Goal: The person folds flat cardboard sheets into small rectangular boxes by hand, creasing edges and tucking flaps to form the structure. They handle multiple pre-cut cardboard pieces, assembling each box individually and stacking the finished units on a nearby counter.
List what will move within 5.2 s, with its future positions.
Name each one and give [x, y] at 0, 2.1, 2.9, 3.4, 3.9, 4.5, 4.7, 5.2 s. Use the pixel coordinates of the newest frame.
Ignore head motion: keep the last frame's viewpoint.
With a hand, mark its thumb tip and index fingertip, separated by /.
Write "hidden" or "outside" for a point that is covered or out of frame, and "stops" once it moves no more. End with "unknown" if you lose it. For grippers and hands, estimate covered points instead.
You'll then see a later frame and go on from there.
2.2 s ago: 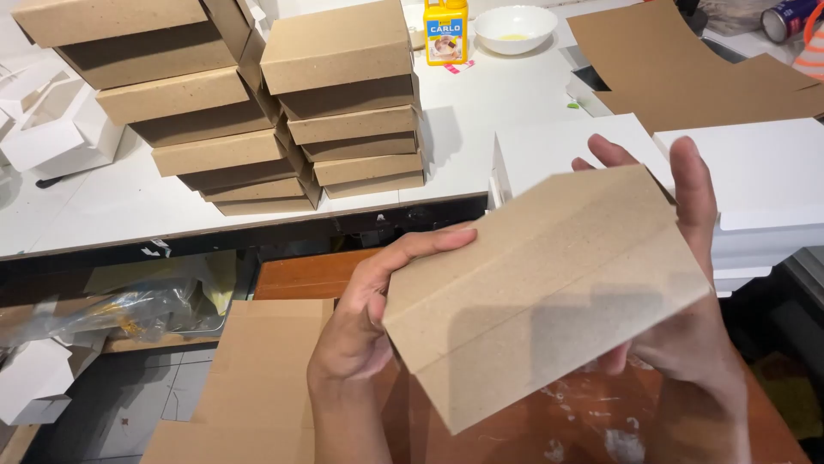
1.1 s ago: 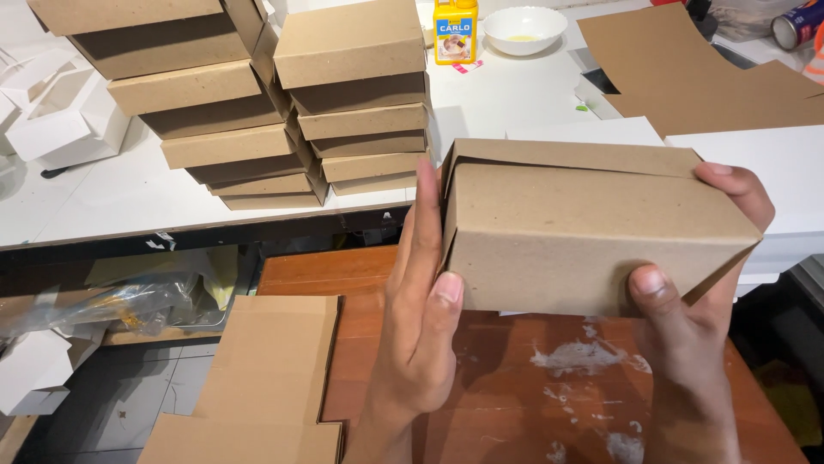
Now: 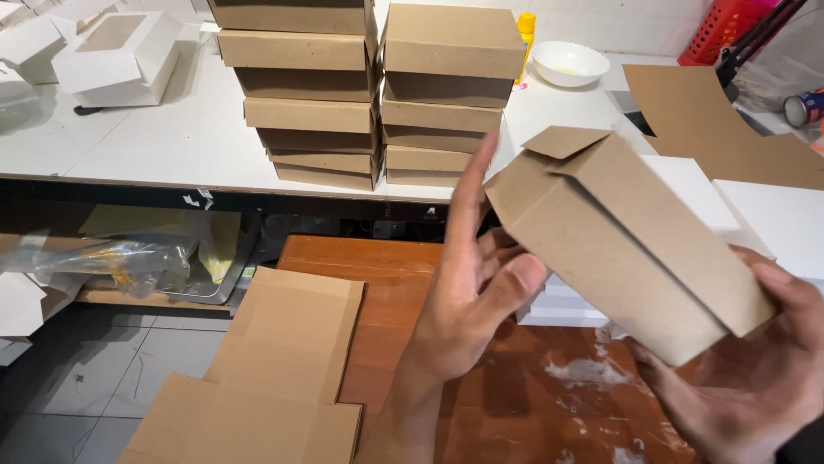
left hand: [531, 266]/[485, 142] [528, 309]/[577, 240] [585, 293]/[600, 231] [588, 288]/[602, 231] [601, 284]/[613, 230] [686, 454]/[697, 403] [560, 454]/[563, 416] [165, 431]/[153, 419]

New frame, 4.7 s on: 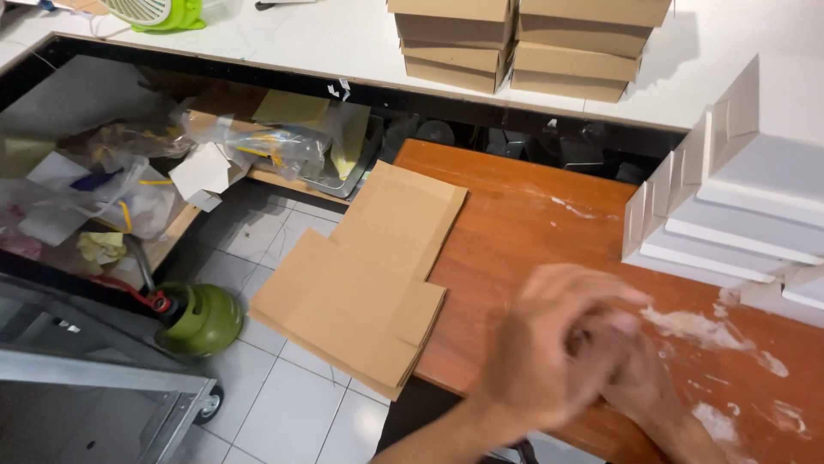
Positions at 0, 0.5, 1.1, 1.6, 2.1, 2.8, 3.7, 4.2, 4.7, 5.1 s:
pre-cut brown cardboard sheet: [364, 275] [364, 275] [365, 274] [357, 254] [495, 310] [564, 402] [544, 392] [546, 396] stops
left hand: [614, 311]/[632, 302] [304, 262]/[297, 253] [298, 256]/[284, 262] [260, 247]/[249, 242] [381, 316]/[377, 295] [503, 380]/[514, 347] [531, 263]/[525, 267] [538, 268]/[520, 269] [541, 277]/[547, 274] [525, 252]/[532, 250]
right hand: [586, 331]/[570, 312] [600, 327]/[587, 316] [615, 327]/[603, 316] [615, 325]/[599, 316] [678, 333]/[623, 312] [658, 429]/[661, 392] [631, 324]/[639, 291] [597, 296]/[600, 285] [575, 299]/[587, 285] [598, 295]/[592, 275]

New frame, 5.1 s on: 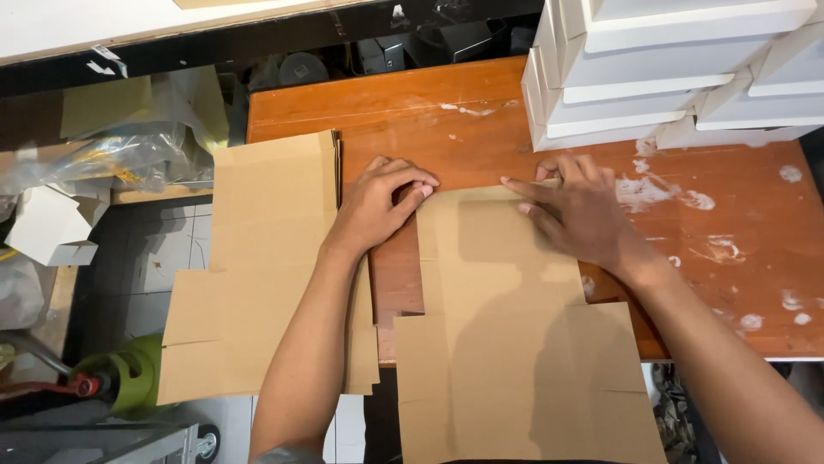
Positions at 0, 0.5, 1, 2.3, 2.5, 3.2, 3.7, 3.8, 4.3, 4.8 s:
pre-cut brown cardboard sheet: [512, 329] [511, 330] [516, 321] [512, 322] [513, 325] [497, 326] [481, 336] [481, 339] [450, 336] [483, 317]
left hand: [428, 194]/[435, 188] [415, 183]/[433, 178] [430, 209]/[434, 183] [425, 201]/[426, 177] [427, 204]/[432, 190] [437, 206]/[443, 194] [439, 207]/[440, 189] [434, 204]/[437, 188] [432, 192]/[431, 190] [434, 192]/[432, 185]
right hand: [523, 206]/[511, 186] [539, 184]/[542, 173] [547, 179]/[551, 169] [543, 188]/[548, 176] [543, 186]/[546, 174] [534, 187]/[542, 176] [543, 189]/[530, 184] [574, 172]/[537, 170] [545, 214]/[527, 213] [517, 179]/[513, 167]

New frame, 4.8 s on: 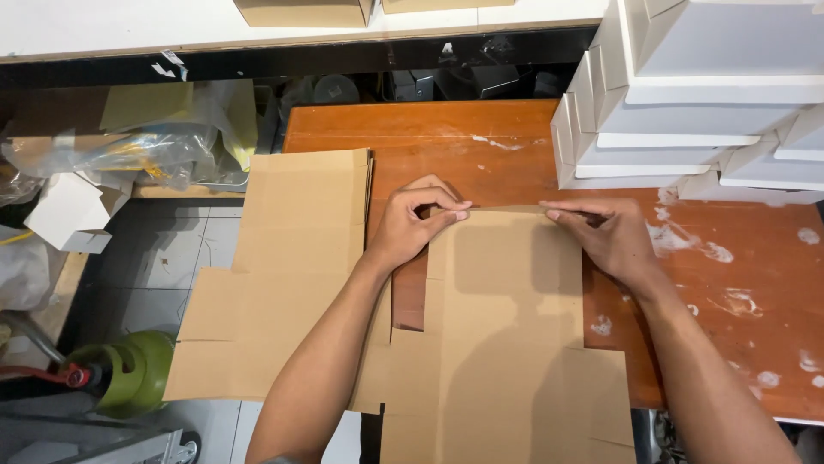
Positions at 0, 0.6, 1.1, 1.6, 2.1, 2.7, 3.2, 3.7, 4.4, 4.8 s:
pre-cut brown cardboard sheet: [505, 345] [509, 342] [501, 350] [500, 354] [501, 354] [499, 355] [491, 347] [509, 347] [486, 349] [492, 352]
left hand: [468, 218]/[468, 211] [465, 218]/[477, 186] [471, 219]/[481, 215] [470, 231]/[469, 233] [461, 227]/[460, 230] [453, 223]/[455, 225] [448, 210]/[458, 206] [448, 218]/[455, 201] [445, 215]/[455, 197] [414, 203]/[416, 230]
right hand: [548, 214]/[545, 202] [565, 211]/[540, 208] [540, 226]/[534, 230] [501, 227]/[505, 238] [488, 221]/[487, 222] [541, 222]/[535, 220] [550, 215]/[552, 177] [566, 244]/[574, 220] [507, 283]/[530, 242] [532, 264]/[534, 248]

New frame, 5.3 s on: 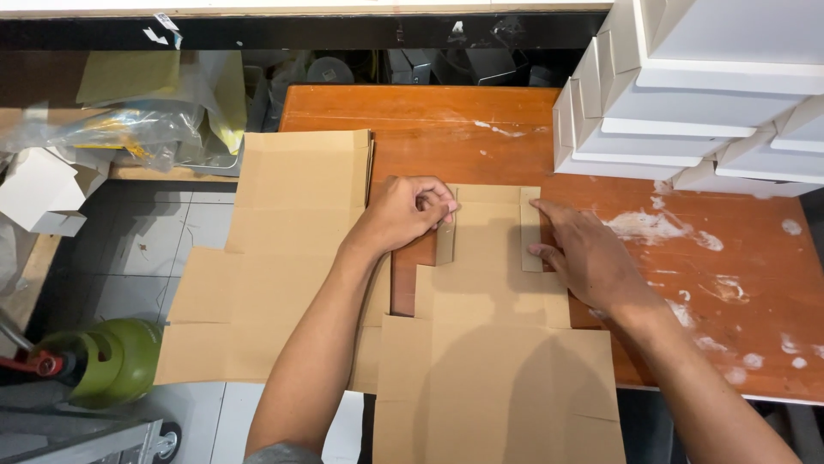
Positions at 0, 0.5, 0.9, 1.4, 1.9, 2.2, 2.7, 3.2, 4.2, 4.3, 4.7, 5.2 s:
pre-cut brown cardboard sheet: [494, 329] [491, 327] [491, 326] [501, 336] [506, 343] [504, 337] [504, 331] [502, 328] [502, 325] [503, 322] [490, 334] [505, 331]
left hand: [445, 209]/[451, 211] [444, 229]/[430, 192] [446, 228]/[440, 228] [476, 283]/[452, 246] [421, 285]/[411, 281] [436, 313]/[435, 293] [451, 316]/[458, 292] [432, 264]/[440, 250] [451, 256]/[435, 214] [453, 257]/[443, 217] [452, 257]/[457, 240] [457, 246]/[465, 233]
right hand: [532, 243]/[537, 204] [534, 254]/[539, 245] [526, 276]/[533, 249] [526, 296]/[538, 255] [582, 328]/[585, 311] [553, 327]/[557, 299] [553, 306]/[544, 293] [540, 270]/[535, 255] [538, 270]/[541, 256] [541, 266]/[552, 238] [534, 277]/[544, 247] [550, 260]/[538, 249]

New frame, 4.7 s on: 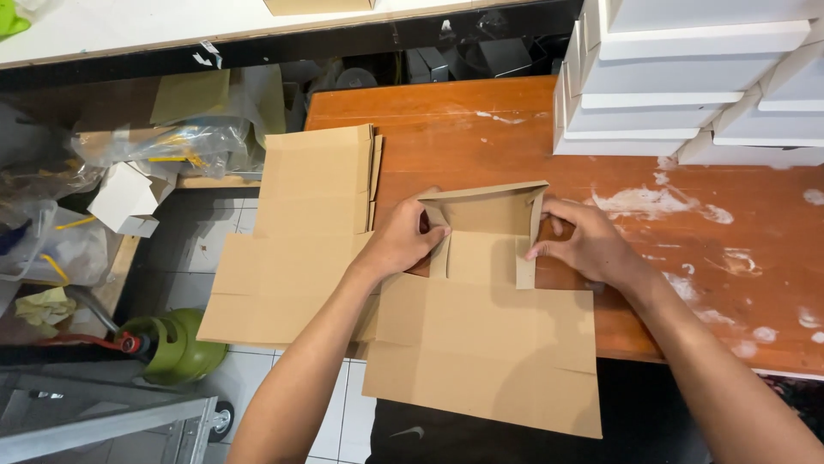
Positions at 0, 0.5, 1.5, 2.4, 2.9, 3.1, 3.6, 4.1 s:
pre-cut brown cardboard sheet: [483, 307] [490, 299] [501, 302] [513, 309] [518, 306] [516, 310] [517, 298] [510, 282]
left hand: [443, 235]/[448, 220] [445, 223]/[450, 211] [487, 228]/[495, 224] [506, 227]/[510, 231] [499, 211]/[497, 233] [477, 223]/[481, 228] [457, 239]/[513, 199] [456, 198]/[460, 210]
right hand: [527, 255]/[538, 227] [534, 234]/[521, 225] [550, 230]/[526, 232] [554, 230]/[544, 247] [565, 224]/[563, 251] [562, 225]/[567, 252] [561, 215]/[553, 241] [591, 196]/[556, 196]

